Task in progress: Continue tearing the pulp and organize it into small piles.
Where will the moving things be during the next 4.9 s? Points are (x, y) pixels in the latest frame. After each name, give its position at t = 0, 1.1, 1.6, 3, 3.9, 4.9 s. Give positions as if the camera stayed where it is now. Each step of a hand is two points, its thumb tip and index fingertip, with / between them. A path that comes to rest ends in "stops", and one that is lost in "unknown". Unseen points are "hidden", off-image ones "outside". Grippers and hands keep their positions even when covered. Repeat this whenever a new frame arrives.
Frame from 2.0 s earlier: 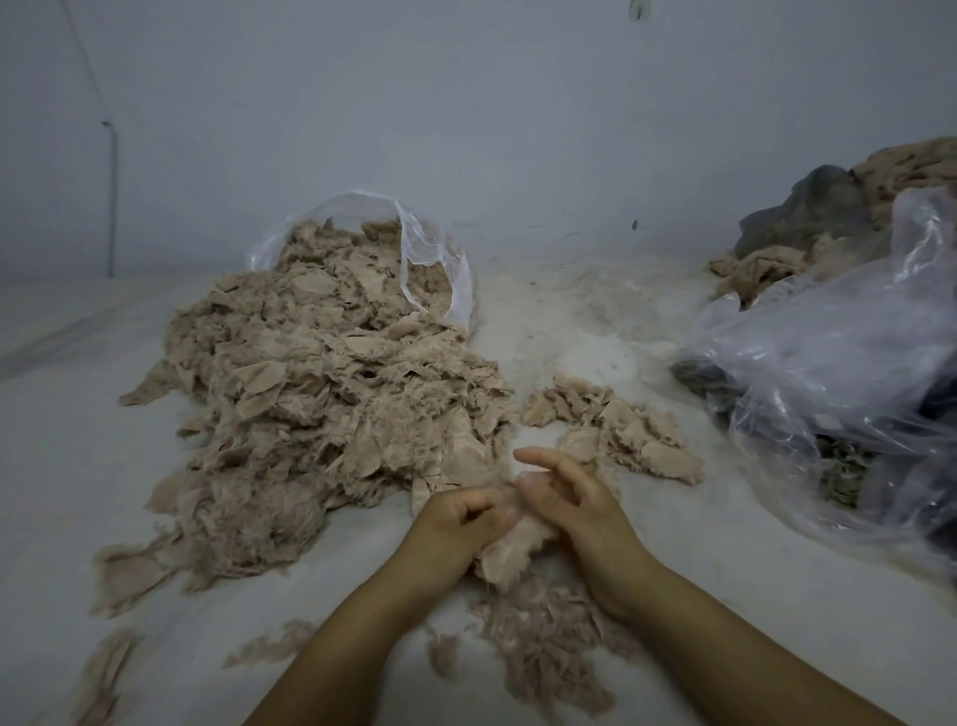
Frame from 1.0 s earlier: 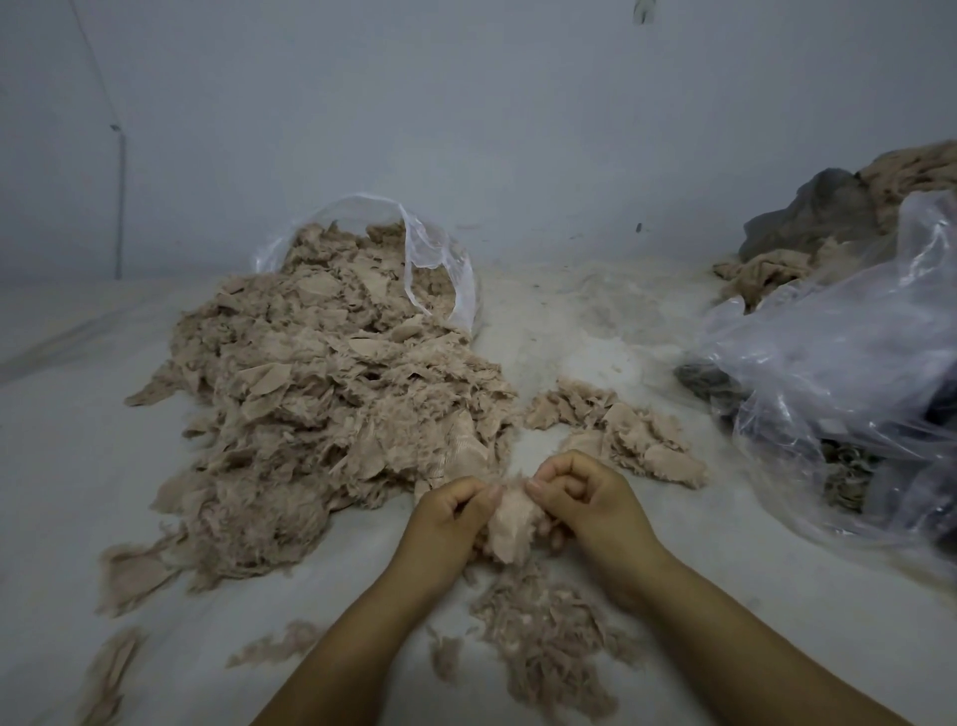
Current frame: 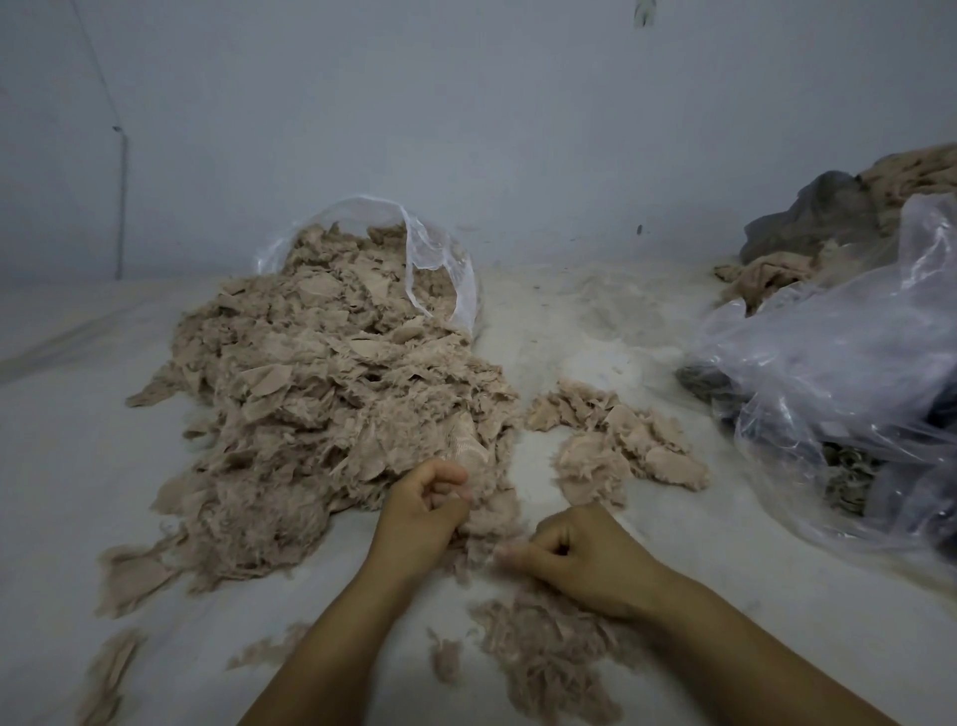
beige pulp piece: (487, 518) (521, 508) (555, 465) (503, 499) (533, 518) (522, 525)
left hand: (461, 500)/(470, 480) (442, 457)/(448, 482) (501, 483)/(493, 515) (489, 502)/(508, 494) (453, 467)/(459, 488) (466, 456)/(474, 475)
right hand: (494, 542)/(559, 577) (529, 467)/(538, 489) (570, 439)/(569, 446) (507, 499)/(503, 473) (529, 477)/(536, 511) (533, 503)/(553, 512)

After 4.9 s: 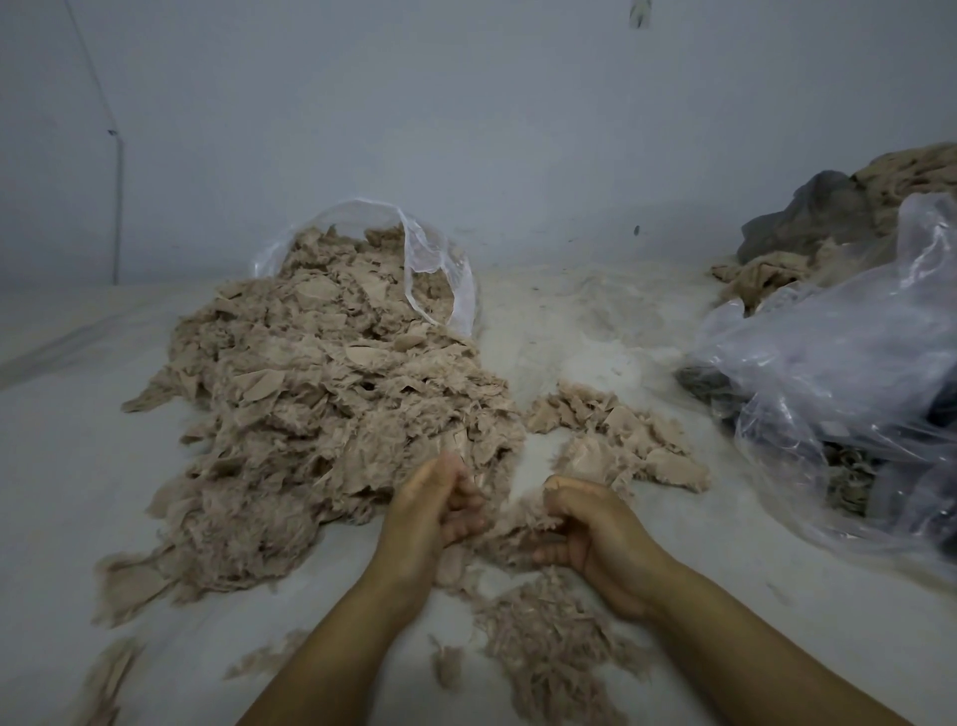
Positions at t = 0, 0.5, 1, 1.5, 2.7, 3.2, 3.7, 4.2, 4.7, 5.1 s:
beige pulp piece: (523, 528) (504, 533) (520, 549) (524, 508) (584, 456) (584, 456) (584, 456) (584, 456) hidden hidden
flat beige pulp chunk: (456, 448) (456, 448) (456, 448) (456, 448) (484, 501) (479, 508) (476, 489) (491, 512) (545, 486) (520, 481)
left hand: (466, 460)/(474, 479) (497, 474)/(534, 519) (533, 522)/(521, 524) (497, 488)/(507, 512) (494, 512)/(500, 505) (492, 484)/(514, 502) (455, 474)/(434, 474) (438, 465)/(454, 493) (476, 481)/(480, 515) (509, 517)/(509, 525)
right hand: (534, 507)/(554, 516) (508, 504)/(515, 510) (511, 487)/(521, 515) (531, 470)/(538, 488) (529, 490)/(541, 493) (491, 519)/(495, 528) (527, 481)/(530, 495) (522, 493)/(524, 510) (570, 454)/(564, 465) (544, 461)/(542, 467)

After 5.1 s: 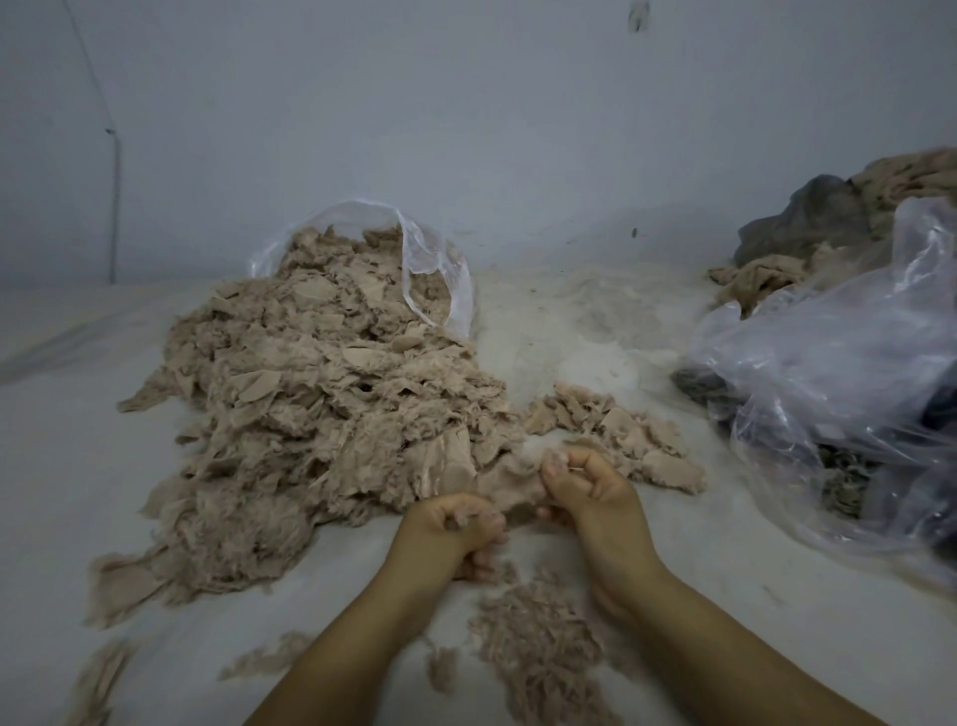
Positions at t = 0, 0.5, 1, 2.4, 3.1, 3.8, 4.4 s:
flat beige pulp chunk: (516, 482) (530, 499) (521, 512) (521, 533) (502, 532) (509, 532) (535, 475)
left hand: (505, 518)/(504, 526) (483, 482)/(457, 550) (490, 522)/(513, 510) (510, 500)/(515, 500) (497, 496)/(520, 510) (513, 527)/(506, 503) (482, 517)/(467, 472)
right hand: (540, 462)/(538, 468) (561, 462)/(557, 428) (522, 485)/(535, 513) (509, 495)/(497, 496) (494, 511)/(506, 503) (530, 497)/(511, 499) (527, 491)/(512, 480)

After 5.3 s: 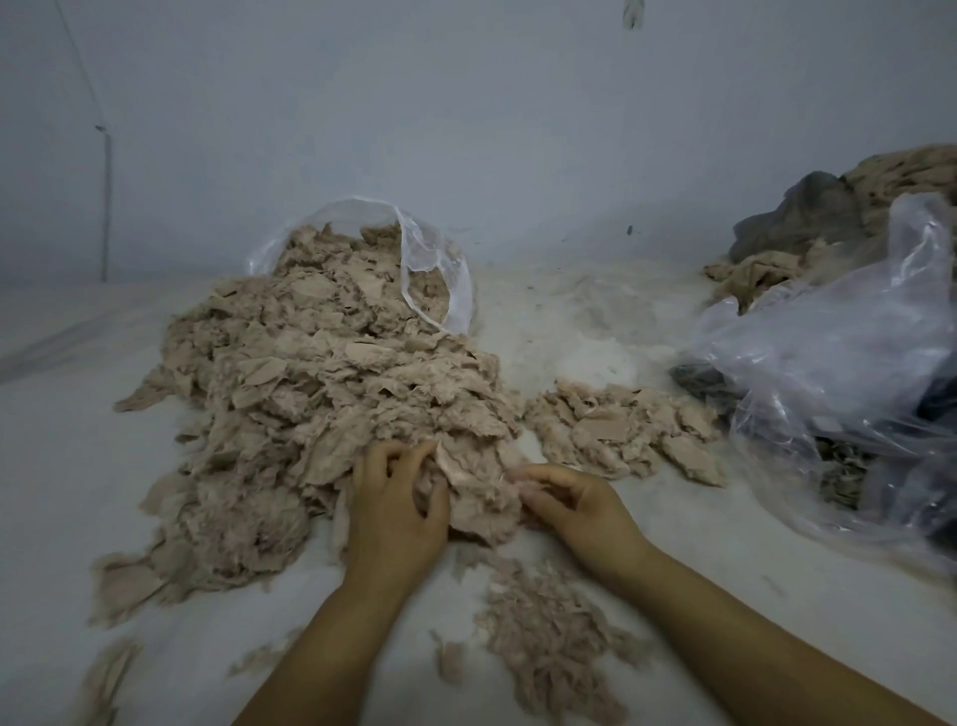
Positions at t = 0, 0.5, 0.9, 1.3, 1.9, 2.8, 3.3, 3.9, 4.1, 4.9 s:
beige pulp scrap: (487, 498) (551, 496) (547, 490) (580, 453) (580, 453) (580, 453) (580, 453) hidden hidden hidden
beige pulp flake: hidden hidden hidden (491, 493) (511, 510) (513, 474) (543, 525) (565, 502) (534, 524) (548, 475)
left hand: (438, 477)/(429, 439) (494, 477)/(494, 502) (517, 481)/(531, 479) (500, 505)/(487, 472) (497, 475)/(497, 455) (501, 483)/(503, 463) (517, 495)/(523, 480) (467, 453)/(474, 488) (525, 485)/(537, 502) (473, 461)/(482, 500)
right hand: (518, 490)/(503, 480) (564, 449)/(549, 450) (557, 460)/(557, 463) (582, 458)/(584, 468) (501, 516)/(513, 498) (529, 476)/(514, 492) (537, 463)/(522, 501) (549, 457)/(569, 510) (518, 484)/(514, 509) (553, 469)/(554, 475)

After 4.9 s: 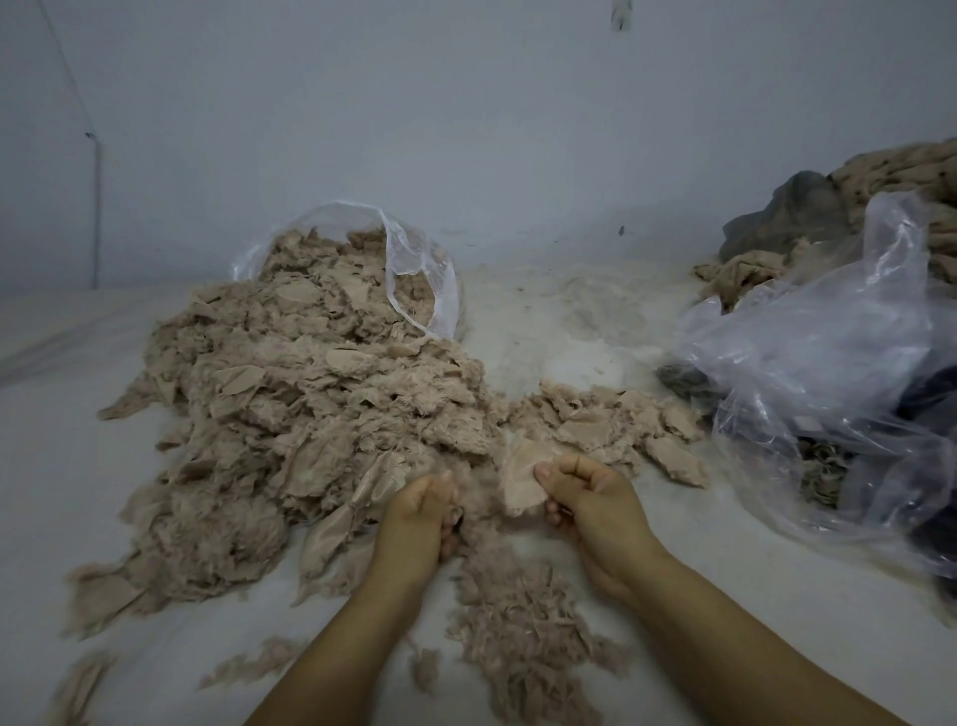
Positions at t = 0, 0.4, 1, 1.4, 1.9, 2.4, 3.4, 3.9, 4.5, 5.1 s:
beige pulp flake: (525, 479) (489, 513) (506, 539) (573, 454) (578, 442) (578, 442) (578, 442) hidden hidden hidden
beige pulp clump: hidden hidden hidden hidden (478, 483) (497, 495) (504, 507) (500, 513) (505, 527) (530, 507)
left hand: (451, 466)/(460, 505) (463, 474)/(486, 485) (459, 466)/(481, 486) (436, 453)/(472, 469) (465, 490)/(472, 444) (497, 497)/(496, 484) (496, 508)/(484, 464) (476, 487)/(476, 473) (491, 494)/(502, 505) (520, 507)/(510, 520)
right hand: (532, 472)/(532, 479) (500, 500)/(507, 507) (490, 512)/(498, 527) (557, 453)/(576, 449) (497, 495)/(504, 504) (498, 491)/(507, 508) (520, 482)/(535, 491) (503, 502)/(506, 509) (482, 515)/(497, 510) (521, 484)/(537, 480)

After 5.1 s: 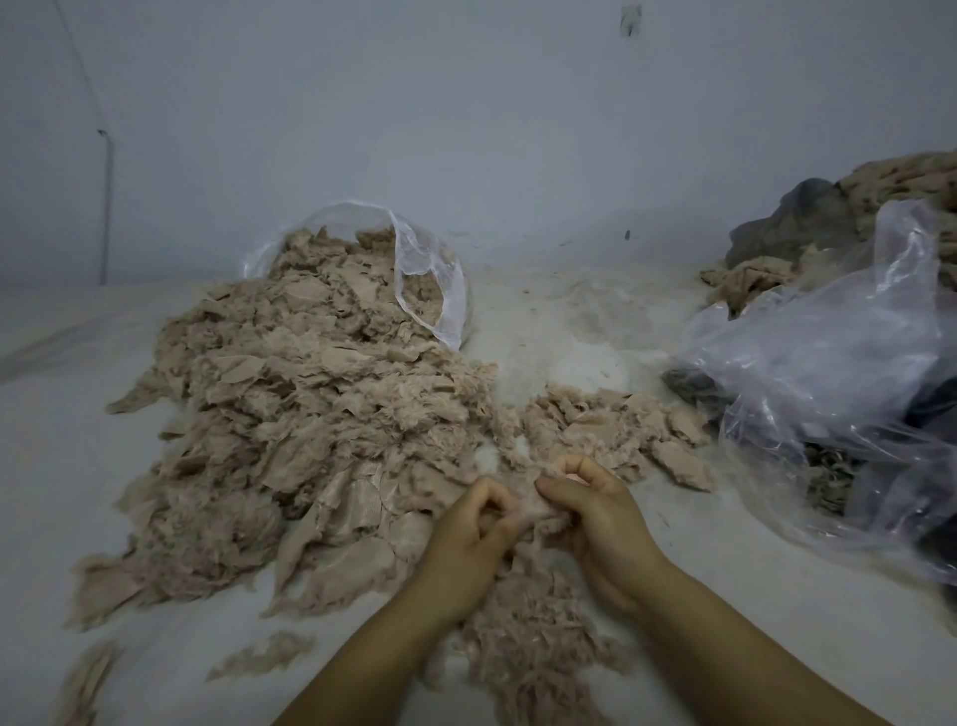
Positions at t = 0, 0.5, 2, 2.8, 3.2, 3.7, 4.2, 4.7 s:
beige pulp clump: (537, 507) (535, 502) (529, 535) (531, 524) (519, 528) (502, 506) (469, 497) (499, 503)
left hand: (527, 507)/(517, 520) (519, 509)/(506, 490) (491, 524)/(502, 496) (518, 500)/(518, 516) (525, 494)/(531, 499) (482, 485)/(494, 487) (453, 468)/(464, 474) (506, 492)/(495, 522)
right hand: (529, 484)/(544, 480) (541, 469)/(543, 478) (519, 488)/(529, 498) (527, 474)/(534, 488) (512, 475)/(523, 481) (532, 463)/(556, 469) (493, 512)/(506, 543) (511, 497)/(528, 521)

